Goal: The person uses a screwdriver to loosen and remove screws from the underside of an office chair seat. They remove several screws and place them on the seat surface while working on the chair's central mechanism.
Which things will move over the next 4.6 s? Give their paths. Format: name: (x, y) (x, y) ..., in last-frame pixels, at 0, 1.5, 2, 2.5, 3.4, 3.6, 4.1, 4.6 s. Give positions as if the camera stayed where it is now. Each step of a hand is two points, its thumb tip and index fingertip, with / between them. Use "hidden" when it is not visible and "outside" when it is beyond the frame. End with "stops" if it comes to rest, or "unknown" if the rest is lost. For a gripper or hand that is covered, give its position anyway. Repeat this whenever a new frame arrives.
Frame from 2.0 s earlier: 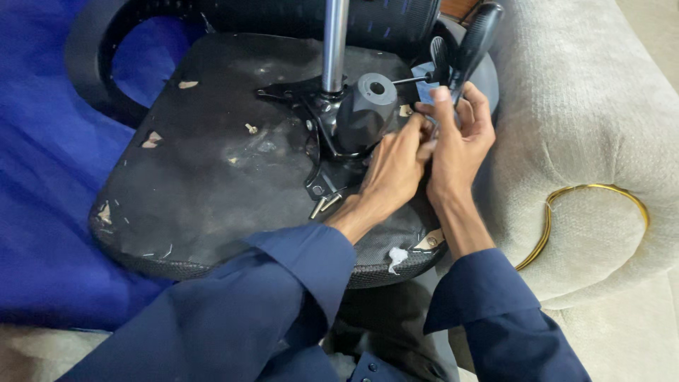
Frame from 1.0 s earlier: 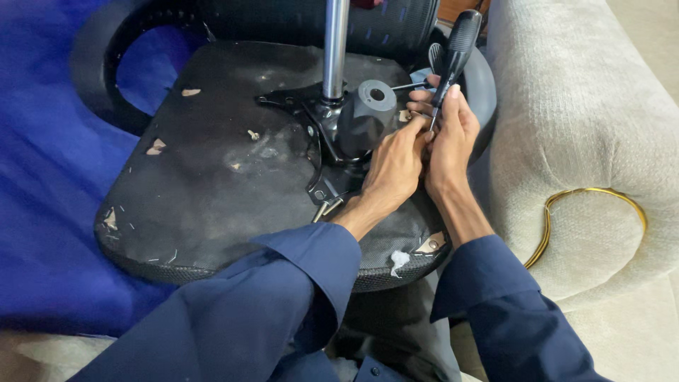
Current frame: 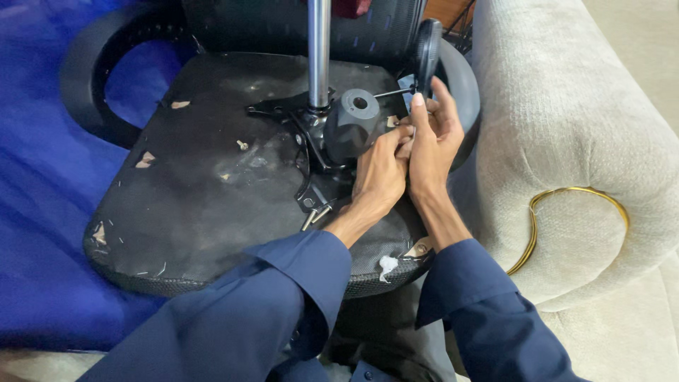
black-handled screwdriver: (423, 76) (443, 75) (442, 77) (442, 75) (425, 79) (435, 75) (423, 80) (417, 77)
left hand: (412, 139)/(411, 125) (405, 172)/(408, 136) (407, 172)/(408, 134) (407, 177)/(408, 136) (417, 148)/(413, 140) (408, 148)/(416, 131) (418, 142)/(406, 142) (408, 146)/(413, 130)
right hand: (417, 100)/(431, 81) (444, 94)/(432, 80) (442, 96)/(430, 81) (440, 95)/(429, 81) (409, 105)/(422, 81) (424, 89)/(415, 76) (400, 104)/(417, 87) (405, 102)/(410, 84)

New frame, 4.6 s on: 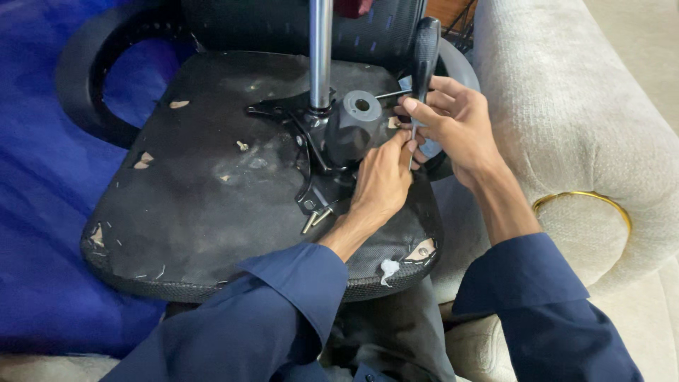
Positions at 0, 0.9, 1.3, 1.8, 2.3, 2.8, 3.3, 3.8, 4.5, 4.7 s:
left hand: (411, 146)/(416, 130) (416, 141)/(409, 147) (411, 139)/(412, 138) (406, 137)/(413, 137) (408, 142)/(413, 143) (409, 138)/(414, 136) (409, 141)/(414, 145) (406, 141)/(411, 142) (412, 142)/(417, 140) (418, 146)/(409, 140)
right hand: (409, 102)/(414, 84) (399, 108)/(411, 97) (410, 101)/(411, 86) (413, 96)/(406, 79) (413, 93)/(405, 78) (421, 94)/(417, 75) (418, 93)/(414, 77) (418, 92)/(416, 75) (415, 97)/(410, 80) (404, 104)/(414, 105)

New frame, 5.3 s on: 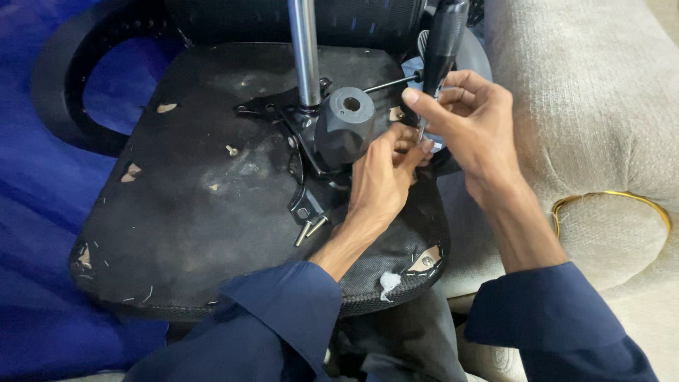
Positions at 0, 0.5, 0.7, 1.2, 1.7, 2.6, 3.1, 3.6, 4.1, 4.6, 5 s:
black-handled screwdriver: (436, 70) (440, 69) (437, 69) (431, 68) (436, 70) (409, 64) (410, 63) (423, 63) (432, 57) (429, 60) (428, 62)
left hand: (430, 145)/(424, 145) (429, 141)/(414, 130) (424, 139)/(429, 139) (424, 139)/(419, 142) (425, 140)/(419, 145) (413, 133)/(412, 129) (410, 148)/(416, 130) (405, 127)/(411, 136) (398, 132)/(406, 127) (401, 128)/(406, 126) (409, 132)/(413, 134)
right hand: (414, 95)/(432, 90) (419, 94)/(430, 90) (415, 91)/(423, 96) (409, 92)/(418, 83) (408, 93)/(427, 82) (402, 81)/(403, 65) (406, 82)/(398, 63) (408, 75)/(403, 74) (416, 64)/(412, 70) (417, 70)/(412, 68) (408, 77)/(421, 57)

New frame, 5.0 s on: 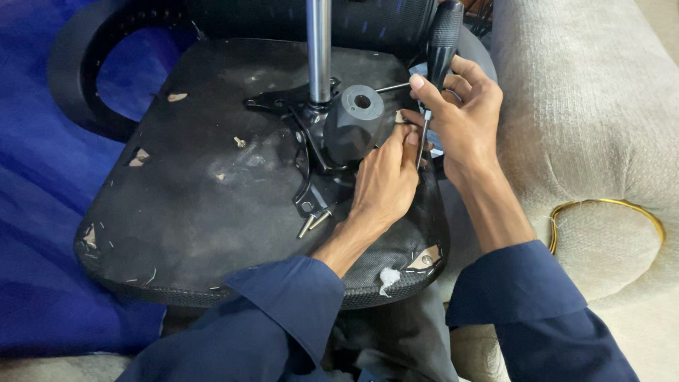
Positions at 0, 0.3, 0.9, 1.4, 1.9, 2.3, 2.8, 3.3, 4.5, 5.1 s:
left hand: (415, 135)/(419, 138) (427, 152)/(423, 140) (425, 147)/(420, 142) (420, 151)/(426, 140) (421, 145)/(422, 140) (427, 148)/(422, 134) (430, 143)/(423, 137) (424, 147)/(430, 135) (433, 146)/(427, 130) (430, 144)/(436, 136)
right hand: (417, 82)/(430, 63) (415, 81)/(438, 61) (418, 88)/(443, 60) (418, 84)/(418, 60) (414, 81)/(411, 74) (411, 92)/(433, 76) (413, 93)/(433, 65) (421, 87)/(427, 69) (413, 93)/(433, 75) (418, 95)/(434, 88)

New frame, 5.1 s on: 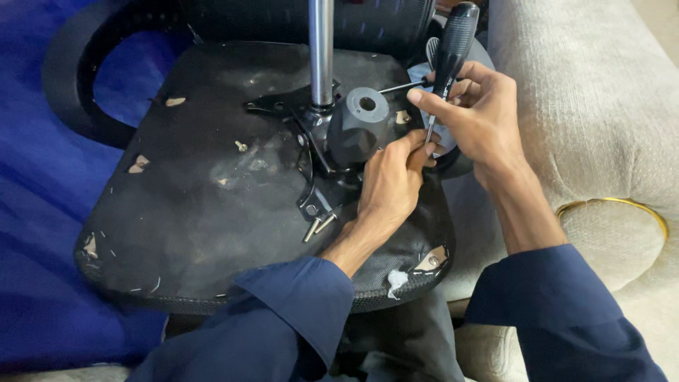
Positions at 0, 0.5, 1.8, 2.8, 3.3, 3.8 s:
right hand: (418, 95)/(434, 88) (405, 99)/(424, 85) (431, 79)/(419, 79) (414, 86)/(431, 73) (412, 93)/(435, 86) (417, 96)/(443, 82)

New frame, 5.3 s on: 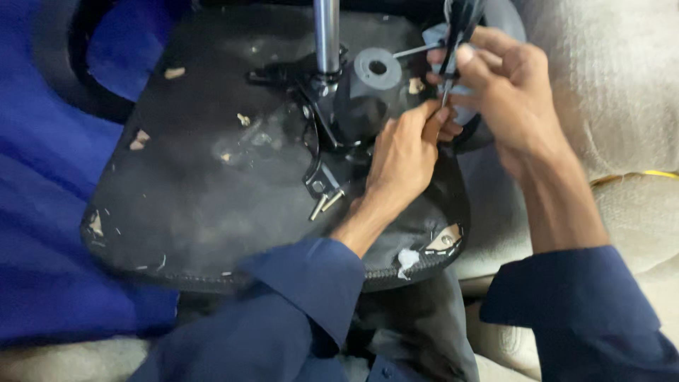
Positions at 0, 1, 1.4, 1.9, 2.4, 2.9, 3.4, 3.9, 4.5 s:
black-handled screwdriver: (458, 36) (462, 37) (463, 37) (460, 35) (458, 37) (457, 34) (468, 29) (473, 31) (457, 30)
left hand: (445, 109)/(450, 112) (447, 111)/(453, 103) (454, 114)/(445, 105) (445, 108)/(449, 104) (441, 111)/(444, 110) (442, 108)/(450, 104) (446, 107)/(453, 104) (450, 109)/(461, 102) (443, 108)/(448, 110)
right hand: (461, 56)/(450, 50) (442, 52)/(450, 45) (441, 54)/(461, 29) (446, 49)/(449, 32) (451, 53)/(449, 38) (456, 54)/(449, 33) (464, 49)/(457, 42) (456, 47)/(453, 29) (464, 50)/(458, 32)

